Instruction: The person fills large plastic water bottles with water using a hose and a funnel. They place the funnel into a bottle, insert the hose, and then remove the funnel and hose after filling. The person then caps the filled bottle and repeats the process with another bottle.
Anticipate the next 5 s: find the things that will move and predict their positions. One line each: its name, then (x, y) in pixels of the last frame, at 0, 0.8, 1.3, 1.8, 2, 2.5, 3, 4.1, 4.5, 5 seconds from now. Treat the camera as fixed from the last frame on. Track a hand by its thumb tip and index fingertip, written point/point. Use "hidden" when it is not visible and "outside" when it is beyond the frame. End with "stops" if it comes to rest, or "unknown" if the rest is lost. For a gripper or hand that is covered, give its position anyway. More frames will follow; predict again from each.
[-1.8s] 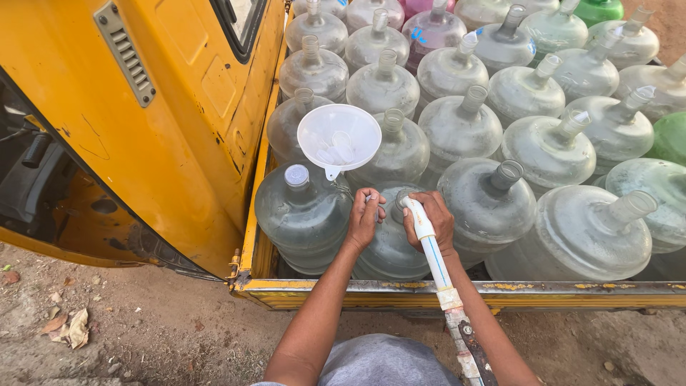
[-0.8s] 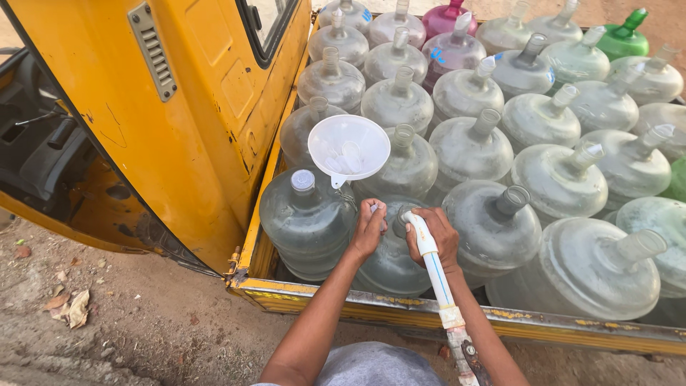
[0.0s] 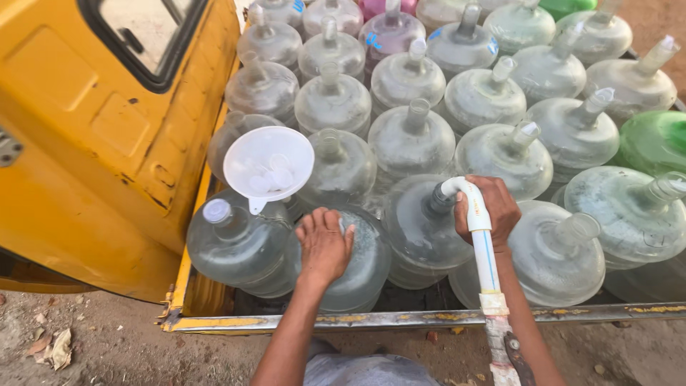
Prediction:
white pipe hose with valve: (493, 302) (485, 268) (467, 263) (470, 264) (473, 267) (464, 265) (460, 261) stops
left hand: (353, 227)/(337, 214) (363, 216)/(351, 207) (459, 350)/(451, 358) (477, 362)/(472, 381) (481, 359)/(480, 370) (437, 186)/(458, 153) (446, 185)/(451, 171) stops
right hand: (461, 192)/(469, 178) (457, 182)/(463, 170) (451, 177)/(458, 165) (454, 177)/(462, 165) (454, 180)/(462, 166) (442, 181)/(453, 168) (431, 180)/(444, 168) (432, 175)/(444, 166) stops

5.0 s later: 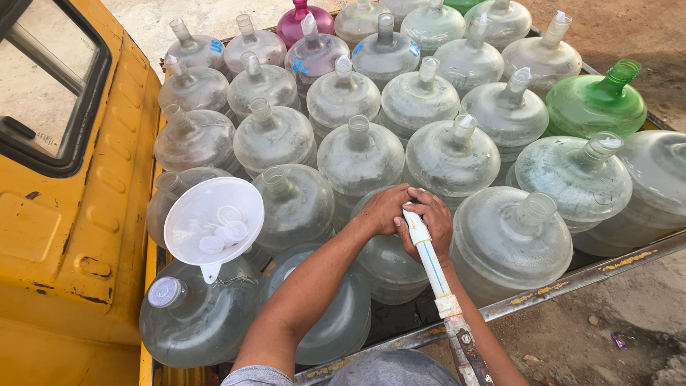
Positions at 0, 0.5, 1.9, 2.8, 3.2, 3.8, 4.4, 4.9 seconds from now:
white pipe hose with valve: (447, 306) (445, 304) (427, 307) (422, 306) (423, 307) (435, 307) (432, 307) (430, 308)
right hand: (394, 219)/(407, 208) (399, 216)/(406, 208) (397, 214)/(406, 207) (397, 221)/(405, 215) (397, 222)/(406, 216) (411, 220)/(402, 201) (371, 224)/(371, 217) (408, 202)/(407, 198)

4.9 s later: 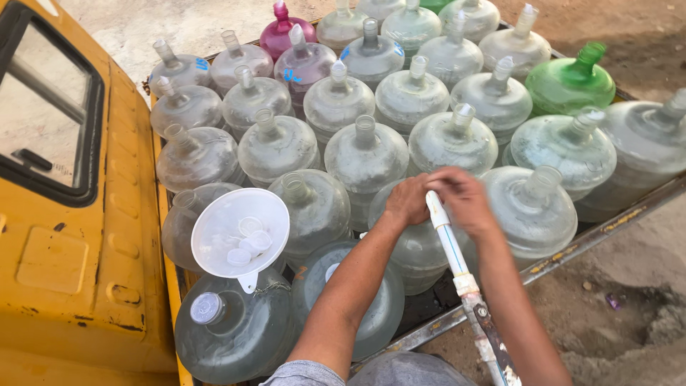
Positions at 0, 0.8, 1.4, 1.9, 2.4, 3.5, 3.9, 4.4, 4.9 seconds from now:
translucent plastic bottle cap: hidden hidden hidden hidden hidden hidden hidden (311, 217) (367, 192)
left hand: (438, 201)/(436, 188) (438, 202)/(438, 189) (437, 203)/(438, 187) (435, 208)/(437, 191) (434, 205)/(439, 191) (246, 263)/(231, 249) (250, 251)/(236, 234) (319, 237)/(313, 198) (364, 193)/(375, 174)
right hand: (434, 187)/(432, 183) (430, 225)/(442, 196) (437, 215)/(436, 206) (426, 216)/(436, 208) (428, 215)/(436, 201) stops

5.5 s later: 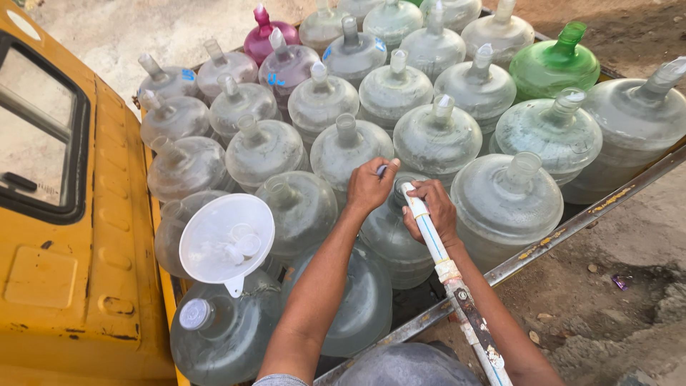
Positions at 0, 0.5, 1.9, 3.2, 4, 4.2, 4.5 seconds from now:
translucent plastic bottle cap: (383, 169) (389, 177) (391, 168) (536, 156) (527, 159) stops
left hand: (397, 163)/(391, 172) (380, 155)/(399, 162) (403, 175)/(400, 162) (548, 159)/(540, 137) (411, 203)/(420, 177) (419, 205)/(423, 185) (419, 202)/(425, 187)

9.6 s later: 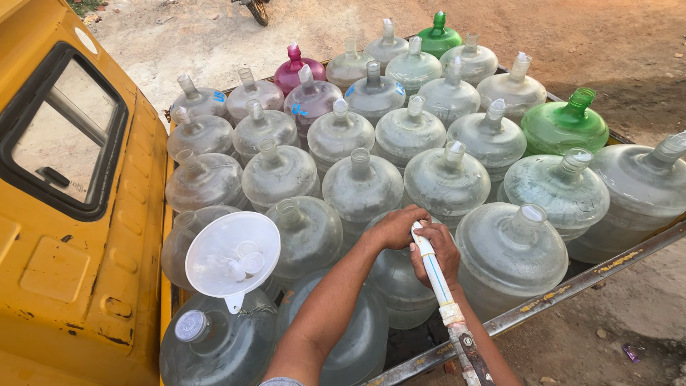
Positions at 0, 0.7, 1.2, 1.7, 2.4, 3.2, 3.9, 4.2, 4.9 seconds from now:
left hand: (417, 242)/(427, 223) (418, 241)/(426, 223) (417, 240)/(426, 224) (418, 238)/(426, 221) (416, 240)/(425, 221) (382, 226)/(381, 195) (228, 277)/(239, 261) (230, 262)/(226, 260) (218, 257)/(229, 246)

